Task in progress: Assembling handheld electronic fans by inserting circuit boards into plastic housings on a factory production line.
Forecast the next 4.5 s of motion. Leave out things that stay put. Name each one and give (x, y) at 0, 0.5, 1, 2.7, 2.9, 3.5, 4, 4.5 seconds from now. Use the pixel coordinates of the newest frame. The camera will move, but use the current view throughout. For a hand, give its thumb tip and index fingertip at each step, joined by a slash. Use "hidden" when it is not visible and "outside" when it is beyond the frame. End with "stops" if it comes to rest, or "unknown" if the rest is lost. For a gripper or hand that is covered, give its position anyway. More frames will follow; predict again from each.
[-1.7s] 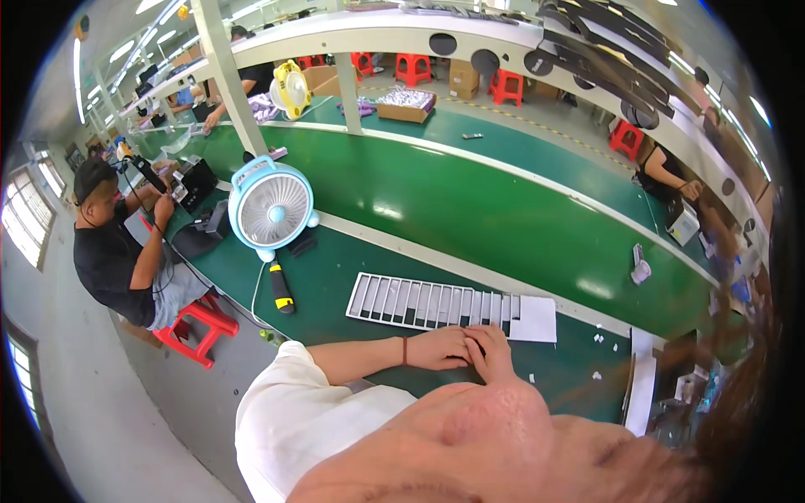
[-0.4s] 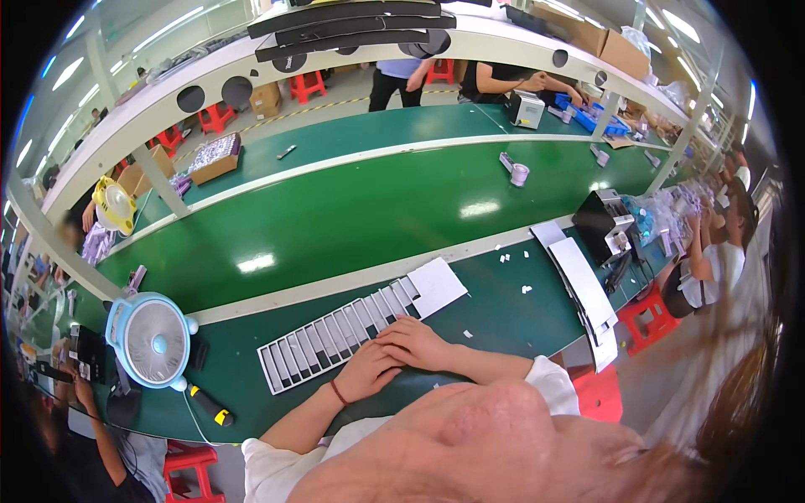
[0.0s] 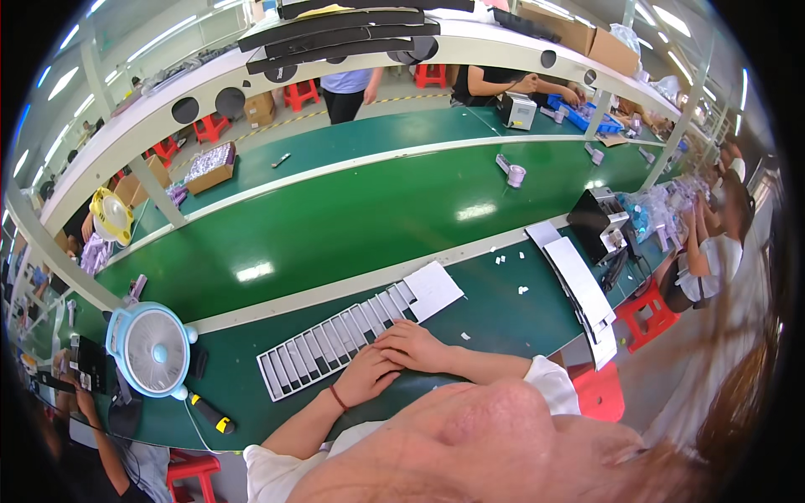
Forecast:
left hand: (395, 375)/(401, 368) (400, 375)/(406, 365) (400, 376)/(407, 366) (404, 379)/(409, 369) (403, 379)/(408, 369) (402, 378)/(408, 367) (398, 371)/(402, 363) (348, 364)/(393, 344)

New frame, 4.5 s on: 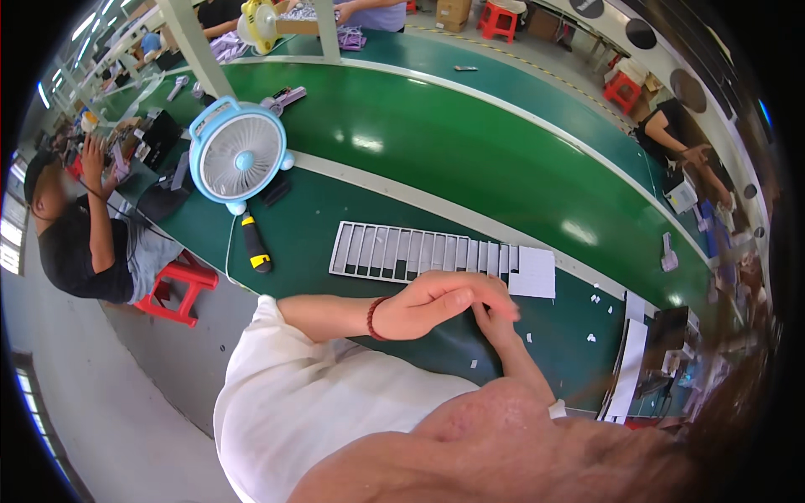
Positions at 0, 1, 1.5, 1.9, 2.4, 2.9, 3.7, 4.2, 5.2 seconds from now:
lilac handheld fan assembly: (284, 99) (284, 99) (284, 99) (313, 93) (328, 94) (492, 178) (482, 292) (423, 142) (401, 38)
left hand: (464, 298)/(506, 307) (402, 389)/(567, 368) (344, 114)/(321, 101) (299, 111)/(280, 99) (305, 104)/(299, 98) (437, 188)/(439, 153) (440, 304)/(462, 274) (409, 141)/(411, 142) (427, 139)/(421, 131)
right hand: (467, 296)/(465, 287) (468, 295)/(466, 289) (469, 293)/(466, 287) (465, 298)/(462, 291) (461, 296)/(461, 287) (472, 286)/(494, 261) (464, 304)/(469, 277) (458, 301)/(455, 288) (457, 302)/(453, 292)

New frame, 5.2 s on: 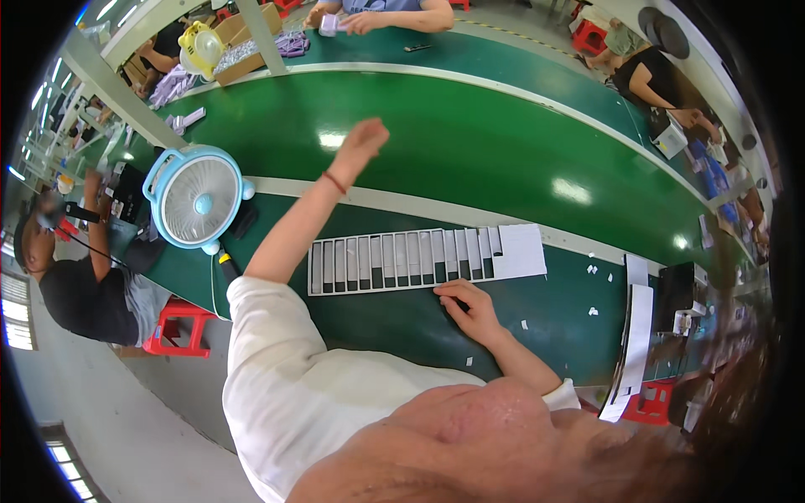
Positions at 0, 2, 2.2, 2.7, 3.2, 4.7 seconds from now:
right hand: (445, 300)/(438, 291) (431, 330)/(425, 318) (431, 330)/(426, 319) (430, 330)/(425, 319) (429, 326)/(424, 316) (414, 307)/(411, 299)

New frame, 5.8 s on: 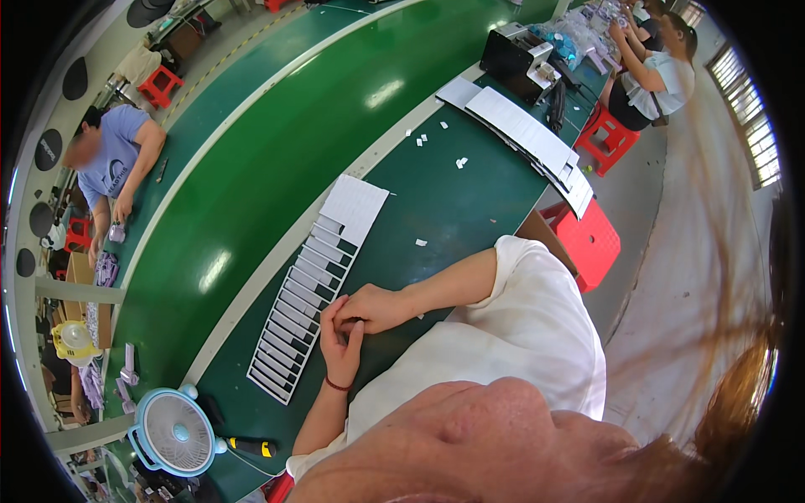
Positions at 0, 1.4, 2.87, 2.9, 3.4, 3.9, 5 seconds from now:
mostly used foam pad sheet with empty slots: (313, 282) (313, 282) (313, 282) (313, 282) (313, 282) (313, 282) (293, 281)
left hand: (360, 324)/(342, 298) (359, 321)/(341, 297) (301, 375)/(287, 370) (305, 371)/(291, 365) (329, 337)/(313, 323) (330, 333)/(314, 320) (336, 334)/(327, 306)
right hand: (355, 330)/(342, 328) (353, 327)/(342, 326) (346, 310)/(340, 310) (346, 311)/(340, 311) unknown

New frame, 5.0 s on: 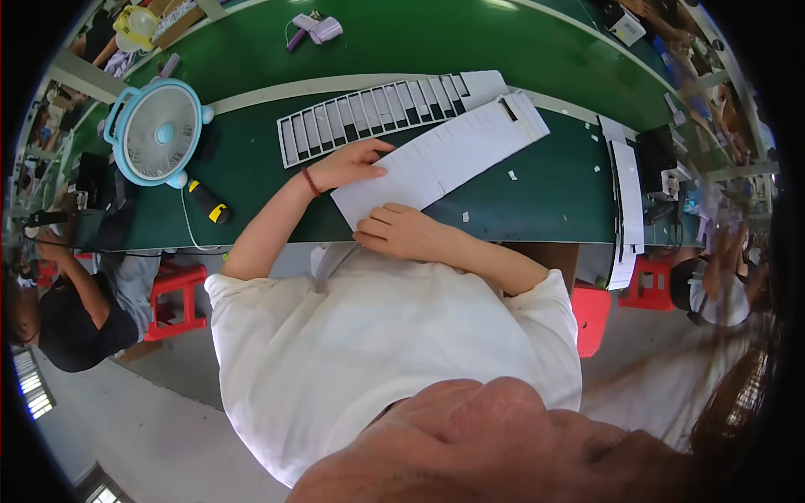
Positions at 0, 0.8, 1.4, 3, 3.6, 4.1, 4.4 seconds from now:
lilac handheld fan assembly: (317, 28) (317, 28) (340, 28) (413, 168) (420, 174) (429, 176) (419, 175)
full white foam pad sheet: (440, 160) (409, 179) stops
left hand: (384, 175)/(396, 151) (333, 169)/(350, 151) (341, 42)/(351, 21) (394, 195)/(416, 169) (408, 193)/(418, 178) (410, 196)/(423, 175) (403, 150)/(412, 135)
right hand: (379, 246)/(366, 236) (405, 223)/(394, 179) (395, 230)/(388, 175) (447, 212)/(435, 194) (439, 183)/(434, 168) (476, 105)/(471, 98) (456, 112)/(453, 110)

